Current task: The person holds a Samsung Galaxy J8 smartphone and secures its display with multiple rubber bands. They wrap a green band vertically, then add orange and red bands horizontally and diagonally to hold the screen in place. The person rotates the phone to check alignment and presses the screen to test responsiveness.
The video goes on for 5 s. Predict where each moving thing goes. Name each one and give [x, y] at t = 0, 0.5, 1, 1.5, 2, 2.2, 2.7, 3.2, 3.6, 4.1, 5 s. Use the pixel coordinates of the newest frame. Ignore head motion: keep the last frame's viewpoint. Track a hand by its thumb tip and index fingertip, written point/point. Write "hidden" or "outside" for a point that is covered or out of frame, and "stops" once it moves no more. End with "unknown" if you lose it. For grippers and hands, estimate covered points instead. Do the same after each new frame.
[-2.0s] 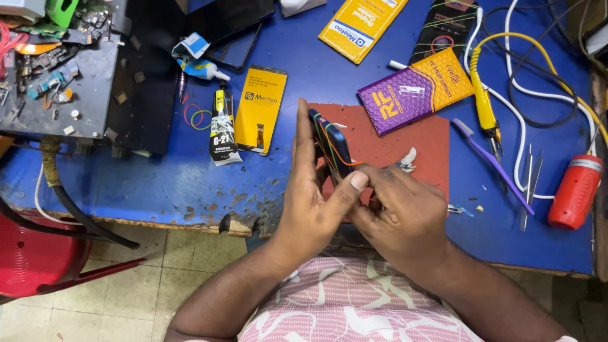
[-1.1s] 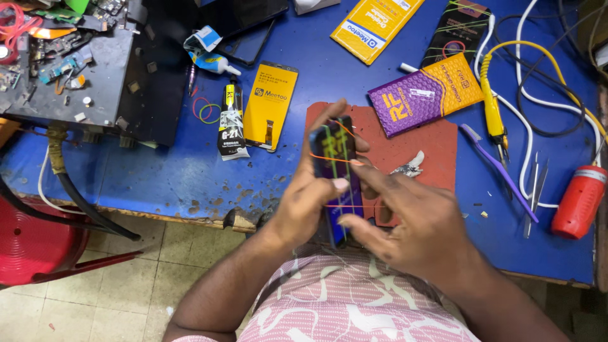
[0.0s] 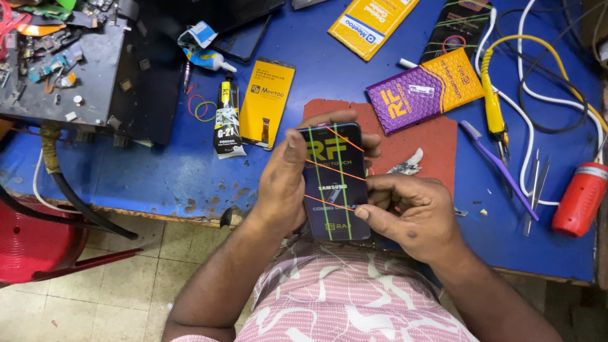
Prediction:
blue Samsung smartphone: [335, 182] [354, 196] [350, 187] [320, 144] [314, 172] [315, 174] [320, 177] [311, 170] [311, 163] [356, 130] [371, 143]
orange rubber band: [336, 177] [351, 190] [350, 187] [325, 161] [345, 193] [341, 194] [325, 189] [320, 179] [319, 172] [358, 128] [374, 156]
left hand: [291, 131]/[350, 110] [303, 158]/[320, 122] [297, 155]/[308, 111] [348, 172]/[326, 120] [322, 171]/[338, 131] [306, 163]/[343, 125] [290, 147]/[353, 123] [280, 143]/[330, 114] [295, 140]/[314, 110] [342, 156]/[343, 119] [360, 202]/[364, 199]
right hand: [364, 213]/[360, 187] [388, 202]/[374, 184] [382, 202]/[373, 180] [348, 223]/[354, 207] [369, 241]/[387, 233] [368, 233]/[379, 227] [359, 236]/[363, 229] [378, 224]/[385, 211] [352, 220]/[357, 189] [389, 187]/[382, 159] [395, 198]/[376, 160]

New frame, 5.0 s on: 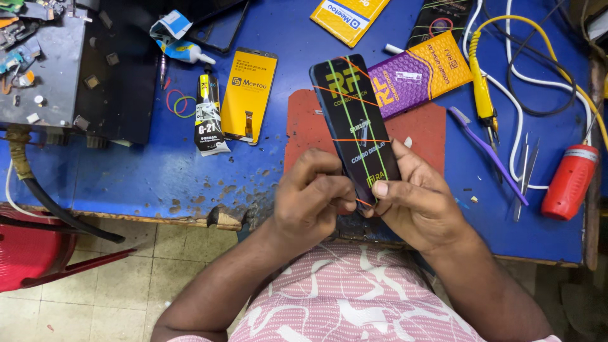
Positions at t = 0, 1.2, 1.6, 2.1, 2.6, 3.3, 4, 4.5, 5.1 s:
blue Samsung smartphone: [355, 128] [440, 188] [433, 139] [369, 170] [349, 161] [350, 161] [348, 170] [337, 181] [345, 182]
orange rubber band: [359, 142] [399, 187] [413, 160] [395, 165] [372, 171] [370, 163] [356, 173] [352, 196] [349, 208]
left hand: [347, 190]/[350, 188] [348, 182]/[347, 176] [344, 178]/[347, 172] [369, 205]/[387, 121] [378, 190]/[354, 105] [379, 191]/[352, 110] [380, 215]/[355, 125] [359, 211]/[328, 123] [369, 241]/[361, 141]
right hand: [382, 185]/[362, 146] [379, 193]/[404, 174] [383, 188]/[402, 148] [391, 181]/[383, 147] [378, 182]/[394, 170] [399, 168]/[402, 152] [386, 178]/[376, 169] [360, 171]/[355, 154] [363, 158]/[350, 151]

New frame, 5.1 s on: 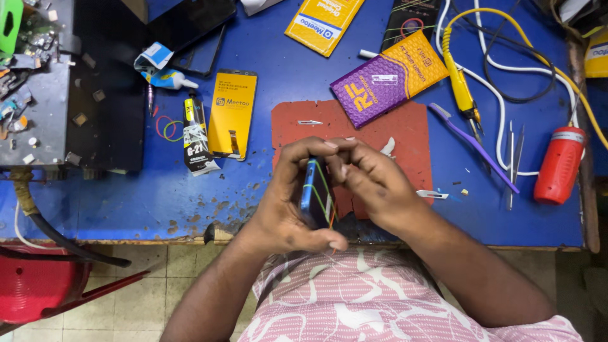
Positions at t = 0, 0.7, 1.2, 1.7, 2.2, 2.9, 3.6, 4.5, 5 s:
blue Samsung smartphone: [317, 194] [326, 184] [318, 163] [322, 165] [325, 161] [337, 172] [325, 147] [207, 187] [258, 203]
orange rubber band: [333, 217] [360, 178] [338, 166] [339, 168] [330, 161] [344, 171] [330, 151] [217, 191] [262, 204]
left hand: [346, 249]/[329, 152] [338, 210]/[330, 139] [336, 186]/[312, 118] [334, 188]/[315, 119] [309, 189]/[274, 130] [297, 185]/[295, 167] [311, 179]/[276, 111] [202, 179]/[212, 152] [265, 192]/[279, 161]
right hand: [341, 167]/[329, 161] [386, 190]/[375, 196] [363, 202]/[347, 172] [373, 182]/[373, 151] [379, 160]/[375, 143] [379, 176]/[383, 152] [371, 163]/[369, 142] [355, 178]/[352, 167] [351, 172]/[349, 167]

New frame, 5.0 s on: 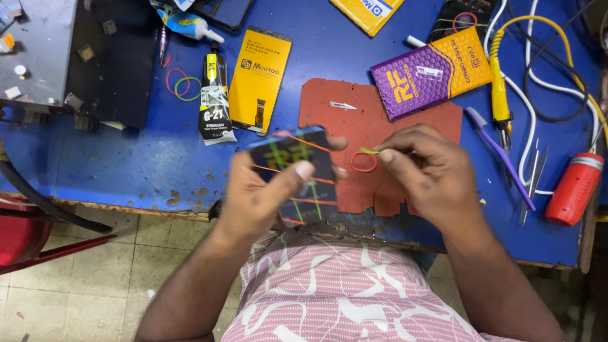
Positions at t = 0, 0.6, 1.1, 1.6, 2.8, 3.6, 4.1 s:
blue Samsung smartphone: [295, 177] [347, 201] [361, 204] [375, 194] [344, 145] [365, 162] [328, 159]
orange rubber band: [299, 179] [352, 207] [353, 197] [369, 194] [347, 153] [368, 163] [341, 159]
green rubber band: [370, 151] [427, 154] [384, 180] [404, 176] [376, 155] [380, 118] [394, 132]
left hand: [307, 167]/[322, 134] [363, 197]/[375, 172] [376, 209]/[385, 126] [386, 224]/[397, 153] [346, 183]/[338, 82] [373, 175]/[355, 86] [333, 149]/[344, 97]
right hand: [385, 158]/[384, 153] [431, 164]/[424, 139] [389, 198]/[384, 160] [404, 187]/[402, 154] [360, 201]/[382, 191] [395, 185]/[413, 158] [444, 159]/[448, 161]

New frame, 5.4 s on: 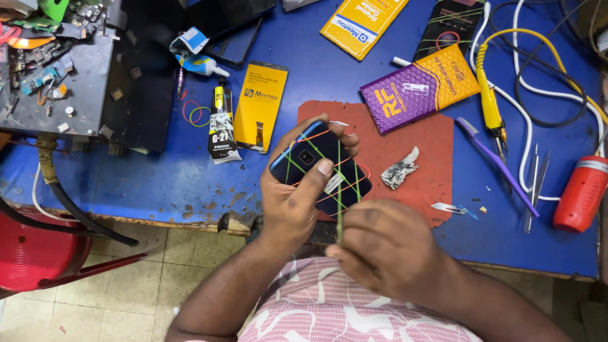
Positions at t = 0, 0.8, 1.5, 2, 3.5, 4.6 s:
blue Samsung smartphone: [321, 168] [335, 153] [308, 161] [297, 150] [373, 160] [373, 191]
orange rubber band: [331, 169] [337, 152] [309, 160] [292, 148] [373, 159] [372, 177]
green rubber band: [339, 195] [350, 160] [395, 160] [317, 168] [376, 153] [375, 177]
left hand: [327, 160]/[323, 119] [324, 168]/[307, 105] [323, 157]/[323, 121] [307, 139]/[292, 102] [338, 132]/[342, 102] [350, 153]/[352, 128]
right hand: [330, 251]/[346, 238] [375, 195]/[389, 185] [445, 186]/[449, 187] [337, 233]/[329, 209] [386, 188]/[373, 159] [393, 194]/[363, 180]

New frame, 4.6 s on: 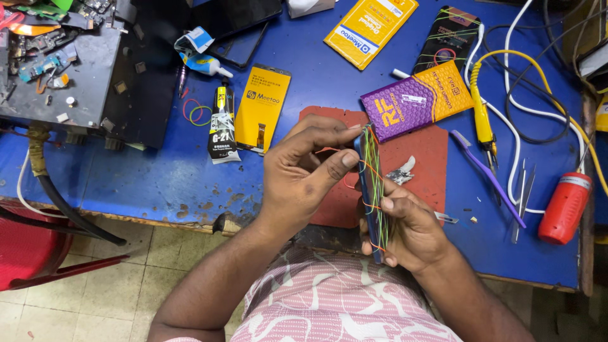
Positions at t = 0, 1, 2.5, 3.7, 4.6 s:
blue Samsung smartphone: [371, 195] [373, 197] [377, 166] [373, 170] [394, 147]
orange rubber band: [371, 181] [373, 179] [378, 164] [375, 168] [394, 143]
green rubber band: [374, 181] [378, 178] [382, 162] [377, 163] [398, 141]
left hand: [352, 156]/[355, 132] [357, 186]/[351, 139] [325, 158]/[333, 130] [353, 172]/[360, 163] [350, 156]/[372, 135]
right hand: [389, 198]/[360, 184] [388, 206]/[362, 190] [401, 181]/[372, 166] [419, 194]/[367, 164] [396, 215]/[393, 140]

